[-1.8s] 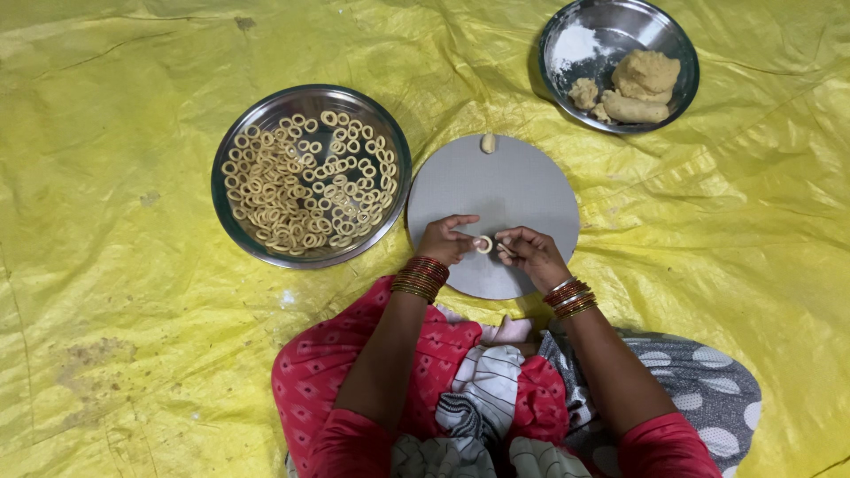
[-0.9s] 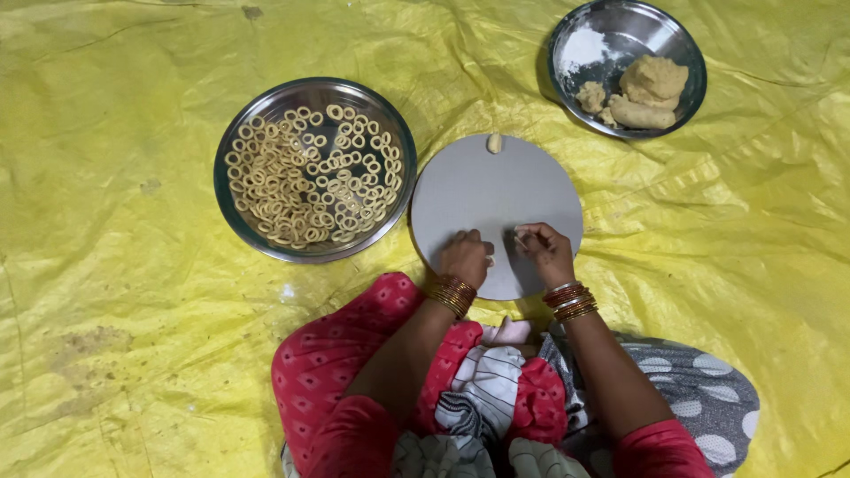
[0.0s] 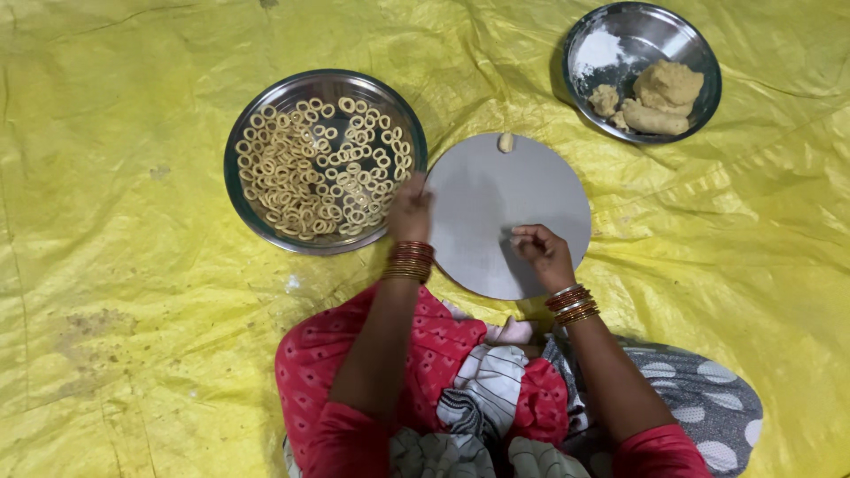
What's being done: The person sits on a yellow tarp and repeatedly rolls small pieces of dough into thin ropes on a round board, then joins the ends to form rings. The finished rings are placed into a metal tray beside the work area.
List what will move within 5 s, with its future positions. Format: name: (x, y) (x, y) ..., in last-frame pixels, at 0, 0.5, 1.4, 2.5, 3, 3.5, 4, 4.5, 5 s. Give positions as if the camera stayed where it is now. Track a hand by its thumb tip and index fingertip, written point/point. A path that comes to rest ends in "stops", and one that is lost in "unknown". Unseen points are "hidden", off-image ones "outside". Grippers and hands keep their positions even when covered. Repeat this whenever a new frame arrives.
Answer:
left hand: (430, 195)/(428, 196) (496, 247)/(500, 239) (490, 245)/(492, 234) (506, 246)/(512, 219) (503, 246)/(513, 213) (503, 242)/(502, 211) (500, 236)/(504, 229) (506, 241)/(507, 239) (505, 239)/(505, 237)

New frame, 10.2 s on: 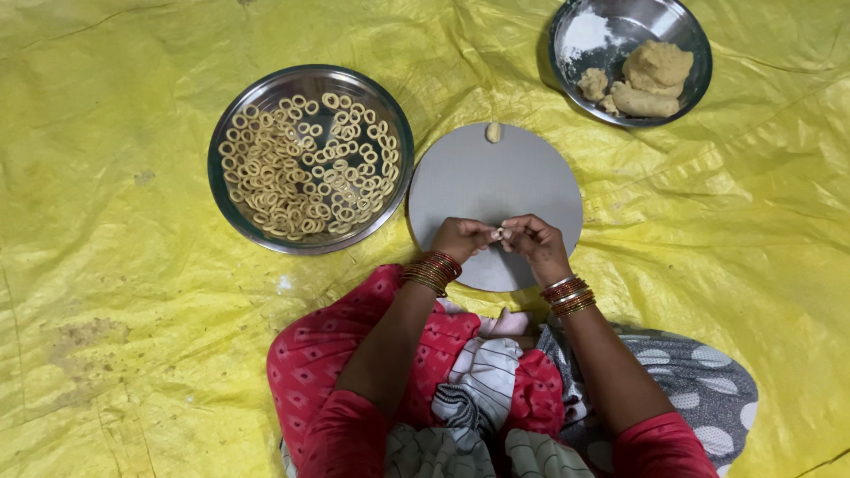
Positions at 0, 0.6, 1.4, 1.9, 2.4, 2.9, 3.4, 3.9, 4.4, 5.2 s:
larger piece of dough: (493, 133) (493, 133) (493, 133) (491, 140) (492, 159) (493, 180) (495, 202) (480, 214) (467, 225) (475, 237)
left hand: (497, 235)/(495, 236) (437, 188)/(425, 173) (229, 179)/(198, 173) (359, 169)/(367, 172) (439, 225)/(440, 212) (441, 237)/(440, 221) (435, 230)/(434, 224) (436, 223)/(435, 227) stops
right hand: (509, 232)/(504, 226) (515, 231)/(508, 220) (517, 237)/(508, 224) (485, 152)/(506, 126) (484, 255)/(478, 224) (485, 164)/(535, 138) (495, 162)/(546, 137) (476, 190)/(521, 166) (455, 236)/(487, 197) (496, 253)/(493, 231)

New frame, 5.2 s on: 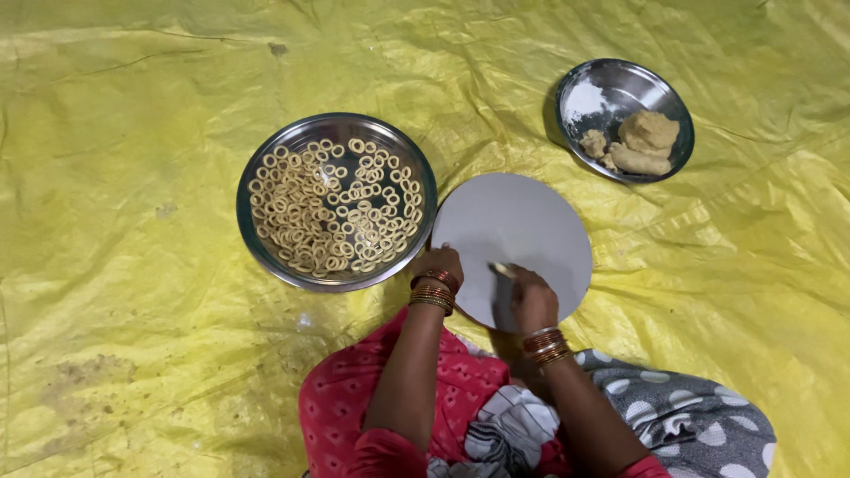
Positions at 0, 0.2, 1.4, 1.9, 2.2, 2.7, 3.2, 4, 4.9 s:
larger piece of dough: (507, 272) (510, 277) hidden (521, 228) (511, 268) (529, 244) (538, 233) (515, 254) (521, 256)
right hand: (513, 288)/(508, 267) (524, 274)/(532, 246) (502, 205)/(545, 189) (513, 215)/(554, 192) (472, 282)/(507, 244) (504, 229)/(547, 207) (532, 209)/(574, 188) (489, 268)/(532, 236) (504, 270)/(539, 244)

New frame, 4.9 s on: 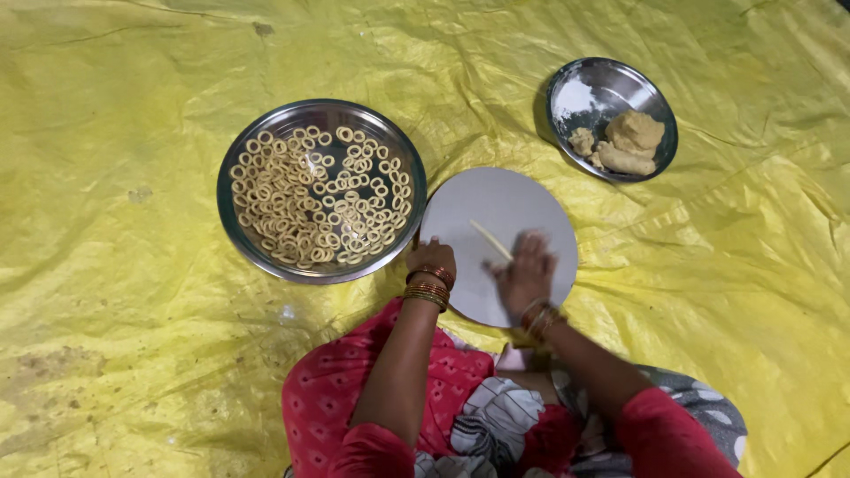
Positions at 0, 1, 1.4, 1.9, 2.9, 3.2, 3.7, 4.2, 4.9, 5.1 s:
larger piece of dough: (509, 256) (518, 234) (503, 239) (503, 252) (507, 242) (506, 227) stops
left hand: (444, 261)/(445, 261) (447, 263)/(446, 260) (446, 267)/(445, 262) (445, 267)/(440, 267) (450, 285)/(445, 273) (445, 292)/(446, 278) (460, 285)/(453, 271) (463, 277)/(454, 259) (459, 286)/(448, 277) (457, 287)/(449, 274)
right hand: (490, 270)/(525, 245) (512, 199)/(552, 184) (472, 236)/(501, 205) (459, 243)/(492, 210) (460, 220)/(491, 193) (477, 192)/(513, 176) (458, 206)/(489, 179) (439, 216)/(466, 182) (450, 199)/(486, 174) (450, 203)/(482, 175)

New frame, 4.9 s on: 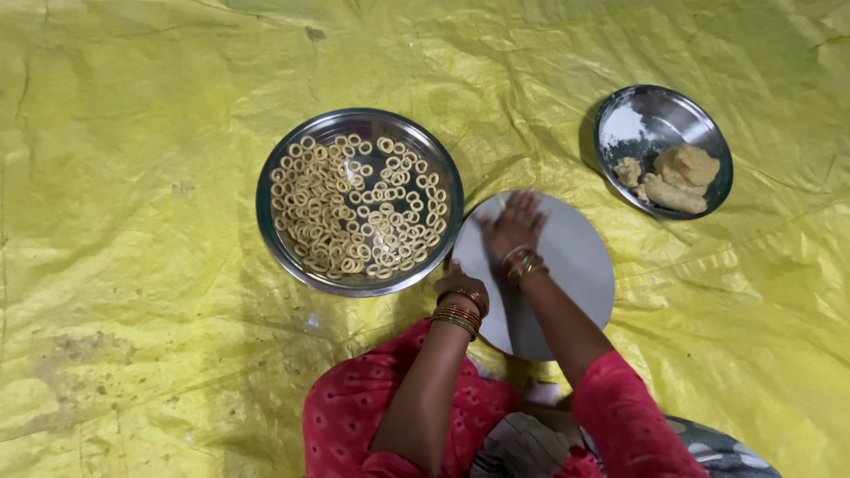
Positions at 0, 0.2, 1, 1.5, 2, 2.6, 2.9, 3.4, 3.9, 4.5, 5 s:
larger piece of dough: (530, 251) (534, 251) (551, 250) (556, 248) (539, 262) (553, 268) (524, 276) (545, 277) (546, 273) (534, 271) (537, 272)
left hand: (483, 303)/(472, 292) (480, 303)/(474, 289) (474, 307)/(473, 294) (478, 298)/(474, 285) (469, 280)/(469, 270) stops
right hand: (482, 214)/(522, 191) (482, 218)/(518, 192) (518, 224)/(556, 200) (525, 227)/(571, 216) (515, 279)/(553, 256) (525, 268)/(576, 254) (485, 307)/(527, 280) (514, 314)/(562, 292) (547, 307)/(597, 292) (510, 343)/(552, 314) (518, 333)/(567, 306)

